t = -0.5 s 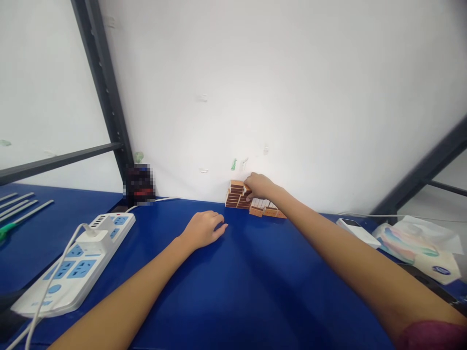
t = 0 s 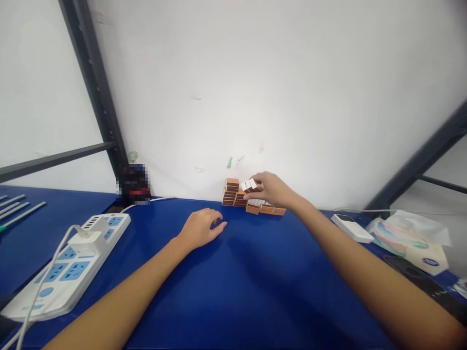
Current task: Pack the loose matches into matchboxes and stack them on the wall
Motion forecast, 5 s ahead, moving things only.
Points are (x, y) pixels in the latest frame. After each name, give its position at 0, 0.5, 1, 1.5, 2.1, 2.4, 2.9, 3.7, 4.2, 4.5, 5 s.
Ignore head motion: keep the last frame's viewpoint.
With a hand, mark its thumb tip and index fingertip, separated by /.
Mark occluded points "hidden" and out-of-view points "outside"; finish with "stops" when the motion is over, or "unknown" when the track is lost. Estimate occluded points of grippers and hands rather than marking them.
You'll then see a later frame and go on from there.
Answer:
orange matchbox: (244, 188) (233, 229) (232, 228) (229, 234) stops
orange matchbox sleeve: (249, 186) (236, 229) (237, 229) (241, 229) (236, 215) (238, 220) (256, 222) (257, 224) stops
orange matchbox sleeve: (253, 184) (244, 230) (247, 232) (246, 234) (243, 234) (243, 234) (243, 234) (241, 226) (238, 219) (237, 220) (250, 215)
white matchbox tray with matches: hidden hidden hidden hidden (227, 218) (229, 221) (221, 214) hidden hidden hidden (218, 222)
left hand: (226, 224)/(222, 221) (240, 243)/(237, 223) (239, 239)/(238, 226) (241, 243)/(239, 227) (235, 223)/(229, 211) (237, 229)/(232, 215) (225, 219)/(219, 209) (238, 235)/(236, 223) (234, 228)/(233, 216) stops
right hand: (243, 199)/(252, 194) (229, 238)/(233, 232) (240, 244)/(239, 230) (236, 248)/(235, 222) (247, 214)/(242, 219) (245, 217)/(244, 224) (258, 220)/(261, 218) (241, 233)/(236, 219) (240, 228)/(241, 217) (241, 223)/(242, 219) (253, 212)/(255, 217)

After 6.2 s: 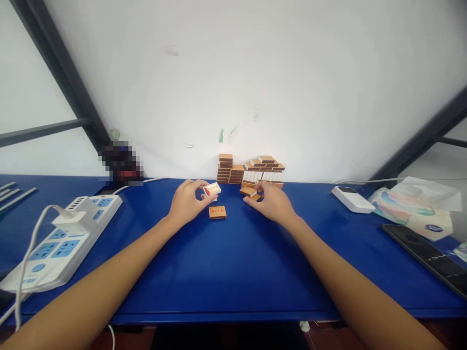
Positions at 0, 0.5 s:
right hand: (246, 197)/(255, 191) (258, 192)/(253, 187)

